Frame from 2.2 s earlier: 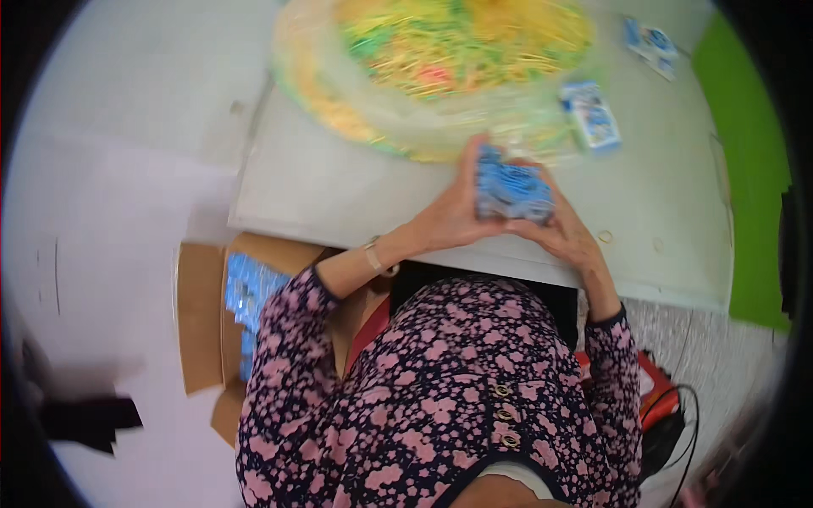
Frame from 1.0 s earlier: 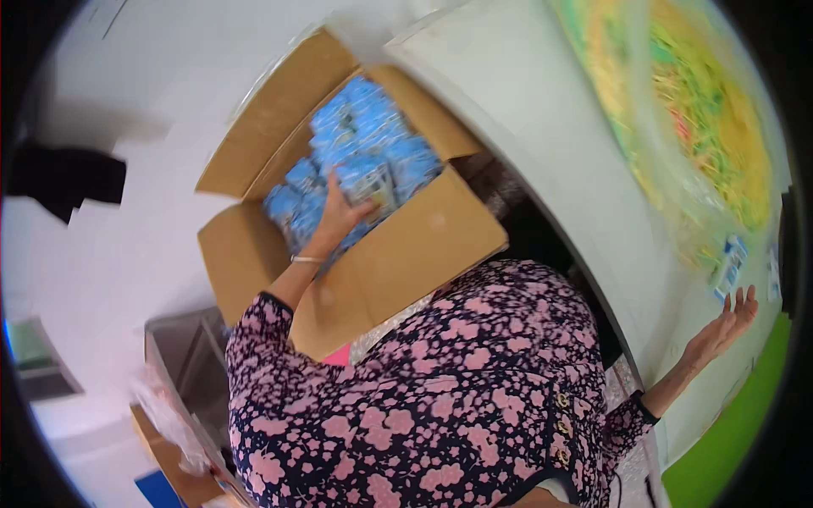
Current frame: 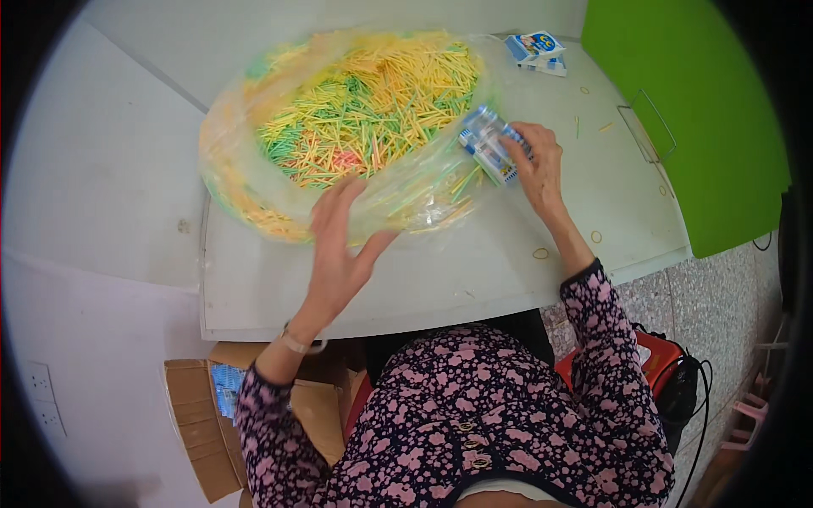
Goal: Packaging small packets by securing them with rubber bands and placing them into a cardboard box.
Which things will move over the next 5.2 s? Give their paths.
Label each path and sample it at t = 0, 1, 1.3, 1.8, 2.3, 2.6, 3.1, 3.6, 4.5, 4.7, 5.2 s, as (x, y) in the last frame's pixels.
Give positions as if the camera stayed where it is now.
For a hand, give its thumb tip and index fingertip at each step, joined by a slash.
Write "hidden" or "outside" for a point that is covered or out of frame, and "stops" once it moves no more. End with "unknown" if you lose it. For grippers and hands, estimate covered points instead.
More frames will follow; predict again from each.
small blue and white packet: (493, 142) (435, 201) (432, 207) (418, 204) (429, 192) (438, 179) (438, 176) (431, 159) (424, 179) (424, 186) (431, 192)
bunch of green sticks: hidden hidden hidden hidden hidden hidden hidden (327, 148) (355, 132) (358, 137) (365, 141)
left hand: (391, 236)/(363, 187) (419, 177)/(419, 175) (413, 169)/(416, 170) (279, 147)/(275, 143) (280, 151)/(289, 131) (288, 147)/(290, 131) (295, 138)/(292, 128) (307, 128)/(321, 134) (351, 103)/(363, 116) (356, 108)/(371, 121) (363, 113)/(378, 129)
right hand: (504, 145)/(511, 132) (443, 192)/(446, 190) (444, 193)/(449, 195) (444, 199)/(446, 197) (460, 186)/(446, 167) (462, 167)/(459, 154) (454, 171)/(455, 176) (446, 149)/(447, 156) (433, 173)/(442, 188) stops

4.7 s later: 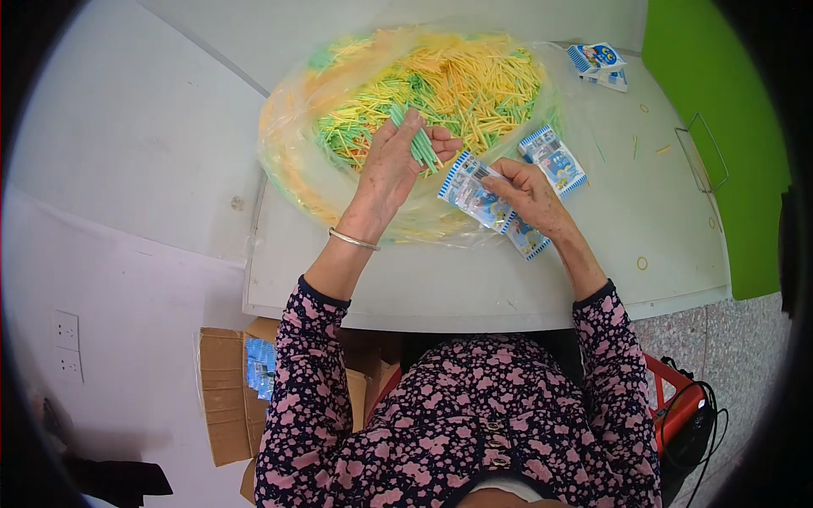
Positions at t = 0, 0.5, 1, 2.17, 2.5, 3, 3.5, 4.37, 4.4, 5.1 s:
small blue and white packet: (476, 192) (483, 198) (476, 189) (480, 210) (474, 207) (472, 203) (471, 196) (450, 222) (450, 220) (470, 235)
small blue and white packet: (523, 232) (523, 232) (523, 232) (523, 232) (523, 232) (523, 232) (523, 232) (523, 232) (523, 232) (514, 199)
bunch of green sticks: (415, 137) (422, 142) (415, 142) (433, 156) (430, 156) (429, 165) (467, 204) (450, 233) (449, 232) (470, 239)
left hand: (415, 109)/(429, 123) (421, 115)/(435, 131) (413, 114)/(429, 129) (437, 131)/(445, 141) (432, 137)/(442, 146) (428, 151)/(449, 153) (457, 169)/(459, 154) (449, 213)/(450, 183) (446, 215)/(446, 185) (512, 198)/(511, 189)
right hand: (486, 181)/(495, 196) (484, 185)/(492, 198) (488, 189)/(490, 200) (483, 196)/(479, 197) (478, 196)/(468, 191) (481, 195)/(470, 194) (482, 186)/(470, 174) (533, 220)/(546, 201) (536, 226)/(549, 208) (525, 205)/(533, 200)

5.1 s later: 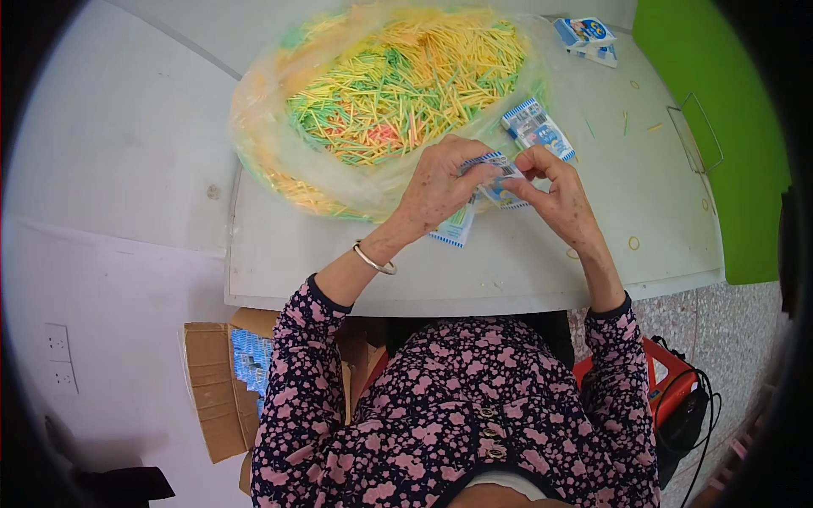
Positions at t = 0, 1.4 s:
small blue and white packet: (499, 180) (479, 160)
left hand: (497, 176)/(495, 167) (256, 68)/(256, 56)
right hand: (510, 184)/(520, 178) (500, 159)/(501, 173)

